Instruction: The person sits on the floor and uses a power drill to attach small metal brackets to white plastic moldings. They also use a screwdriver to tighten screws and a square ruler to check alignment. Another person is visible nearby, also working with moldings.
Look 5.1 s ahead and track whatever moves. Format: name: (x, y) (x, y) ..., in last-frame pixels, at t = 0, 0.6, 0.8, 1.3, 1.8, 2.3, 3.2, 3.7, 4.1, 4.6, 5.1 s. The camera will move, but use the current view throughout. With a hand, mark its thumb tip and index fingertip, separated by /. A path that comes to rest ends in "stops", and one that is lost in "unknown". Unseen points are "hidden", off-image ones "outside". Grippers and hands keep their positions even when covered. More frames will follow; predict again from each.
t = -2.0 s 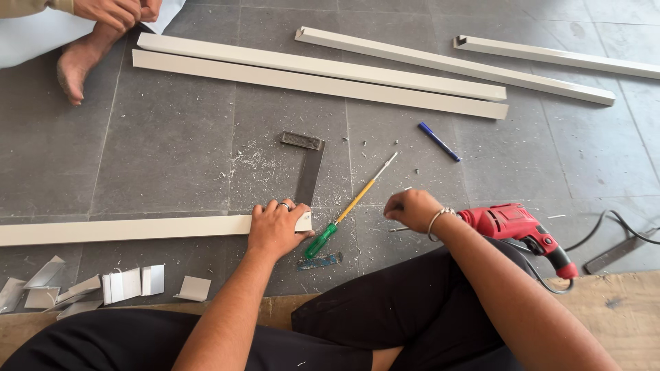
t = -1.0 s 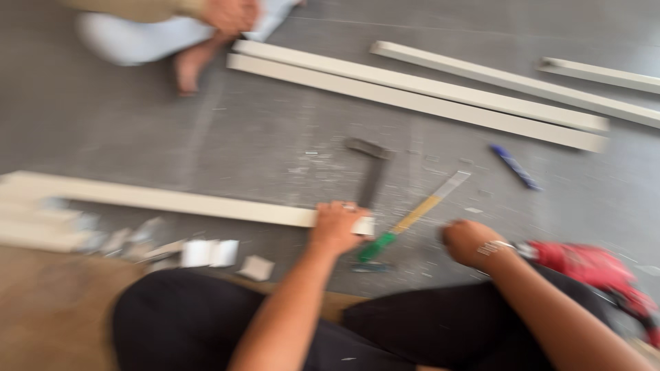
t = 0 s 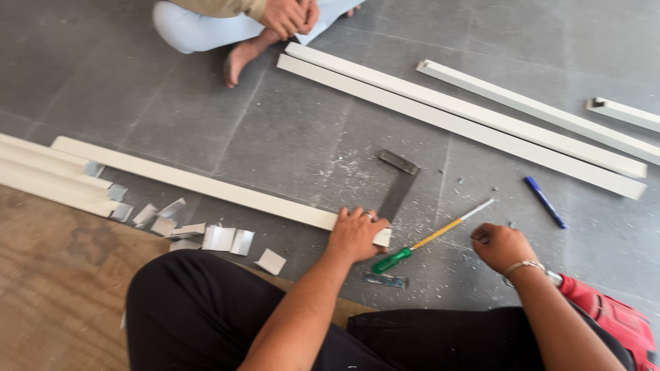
red power drill: (610, 319) (610, 319) (610, 319) (610, 319) (653, 331) outside outside (485, 239) (489, 212) (446, 213) (434, 216)
left hand: (388, 255)/(387, 226) (381, 252)/(389, 231) (380, 252)/(390, 240) (378, 254)/(391, 220) (446, 248)/(444, 227) (469, 233)/(468, 233) (324, 144)/(327, 135) (371, 254)/(373, 215) (388, 260)/(390, 225) (388, 260)/(388, 233) (388, 260)/(388, 233)
right hand: (475, 241)/(475, 237) (475, 244)/(474, 238) (474, 244)/(474, 239) (488, 252)/(484, 237) (657, 332)/(636, 347) (633, 303)/(608, 334) (486, 283)/(453, 245) (581, 271)/(551, 225) (545, 266)/(547, 214) (504, 273)/(501, 216) (492, 268)/(486, 218)

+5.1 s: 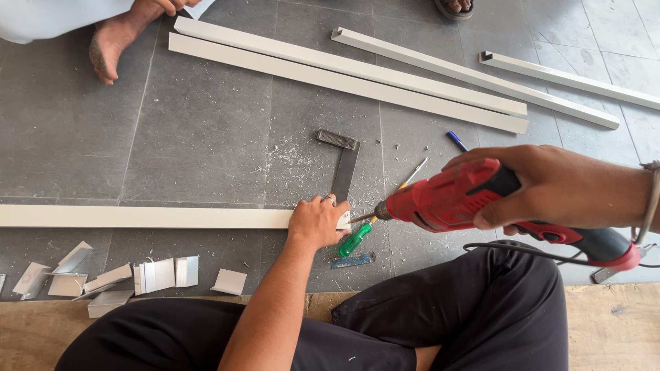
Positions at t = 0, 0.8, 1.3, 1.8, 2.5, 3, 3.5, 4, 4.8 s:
red power drill: (459, 198) (432, 211) (415, 215) (414, 206) (416, 215) (416, 217) (416, 213) (403, 209) (400, 208)
right hand: (470, 224)/(446, 178) (469, 251)/(424, 197) (470, 252)/(411, 200) (445, 240)/(384, 192) (459, 242)/(394, 201) (467, 240)/(400, 197) (457, 250)/(392, 199) (461, 233)/(394, 199) (464, 227)/(398, 200)

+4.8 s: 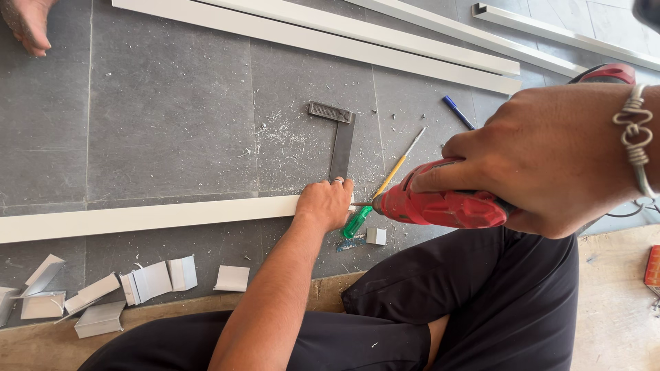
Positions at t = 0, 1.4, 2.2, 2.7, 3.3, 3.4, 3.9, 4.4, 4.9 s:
red power drill: (441, 203) (444, 205) (440, 205) (441, 203) (548, 198) (567, 210) (530, 223) (532, 223) (525, 221)
left hand: (350, 210)/(340, 190) (346, 203)/(341, 189) (342, 199)/(339, 189) (348, 208)/(339, 188) (351, 215)/(343, 179) (354, 213)/(347, 178) (348, 207)/(349, 200) (348, 201)/(337, 196) (348, 194)/(337, 191)
right hand: (504, 215)/(423, 186) (531, 203)/(423, 184) (530, 195)/(419, 181) (501, 209)/(412, 186) (564, 235)/(552, 178) (589, 231)/(571, 195) (560, 227)/(516, 213) (562, 229)/(518, 214) (556, 227)/(513, 216)

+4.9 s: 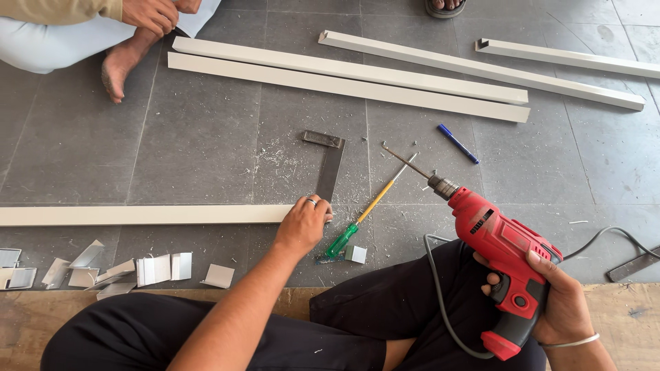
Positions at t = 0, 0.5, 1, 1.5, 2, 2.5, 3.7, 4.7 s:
red power drill: (505, 247) (503, 246) (516, 242) (491, 254) (491, 248) (424, 189) (359, 177) (370, 199)
small metal screw: (364, 138) (364, 138) (362, 139) (350, 169) (330, 213) (335, 213) hidden hidden
left hand: (332, 213)/(324, 210) (350, 176)/(338, 152) (362, 140)/(361, 140) (344, 168)/(347, 165) (324, 210)/(328, 207) (327, 229)/(336, 211) (341, 228)/(330, 209) (342, 228)/(333, 212)
right hand: (533, 254)/(497, 243) (537, 257)/(498, 245) (550, 256)/(509, 232) (525, 265)/(486, 259) (516, 272)/(506, 239) (416, 220)/(413, 170) (365, 212)/(348, 158) (410, 214)/(351, 182)

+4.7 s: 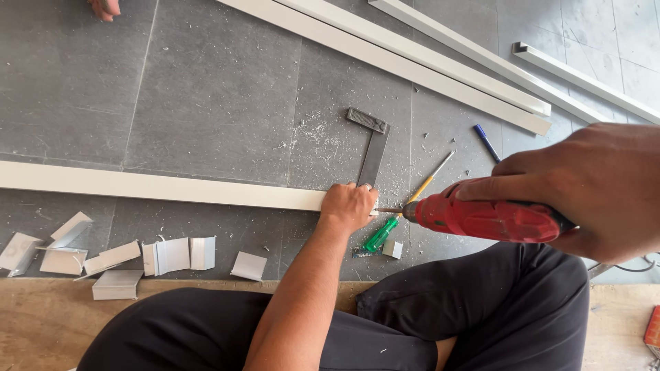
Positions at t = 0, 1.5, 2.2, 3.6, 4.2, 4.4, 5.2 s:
red power drill: (490, 216) (484, 213) (487, 214) (484, 211) (488, 216) (542, 220) (556, 262)
left hand: (373, 219)/(364, 200) (372, 219)/(364, 201) (372, 219)/(363, 201) (372, 219)/(363, 200) (375, 226)/(372, 181) (376, 224)/(372, 180) (369, 212)/(368, 203)
right hand: (553, 245)/(459, 191) (562, 224)/(468, 191) (567, 222)/(463, 196) (562, 211)/(457, 196) (546, 239)/(458, 190) (572, 263)/(549, 194) (587, 277)/(540, 250)

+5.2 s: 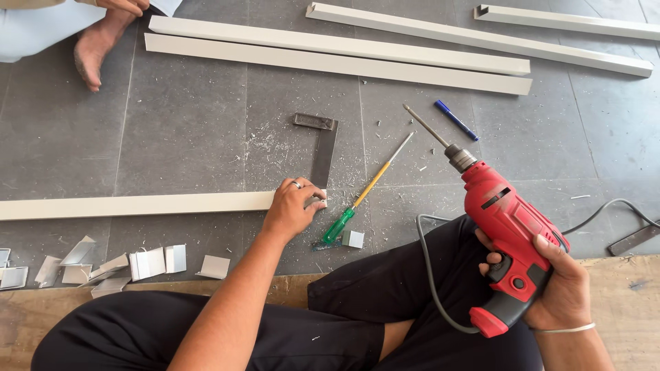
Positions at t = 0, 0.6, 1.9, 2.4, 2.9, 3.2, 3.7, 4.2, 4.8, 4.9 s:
red power drill: (514, 227) (512, 230) (511, 233) (506, 232) (493, 233) (491, 235) (491, 239) (463, 193) (386, 174) (383, 174)
small metal screw: (378, 123) (378, 123) (378, 123) (379, 123) (367, 124) (351, 142) (343, 157) (328, 191) (329, 196) (329, 197)
left hand: (326, 205)/(323, 196) (325, 203)/(322, 197) (327, 183)/(322, 181) (378, 129)/(372, 119) (356, 133)/(360, 129) (343, 148)/(348, 143) (334, 157)/(340, 153) (323, 191)/(329, 188) (321, 207)/(331, 196) (323, 206)/(331, 192)
right hand: (541, 237)/(501, 217) (540, 242)/(501, 219) (540, 244)/(501, 224) (539, 244)/(499, 225) (521, 247)/(487, 233) (521, 250)/(483, 238) (521, 254)/(481, 242) (477, 230)/(461, 171) (388, 206)/(377, 151) (396, 208)/(382, 152)

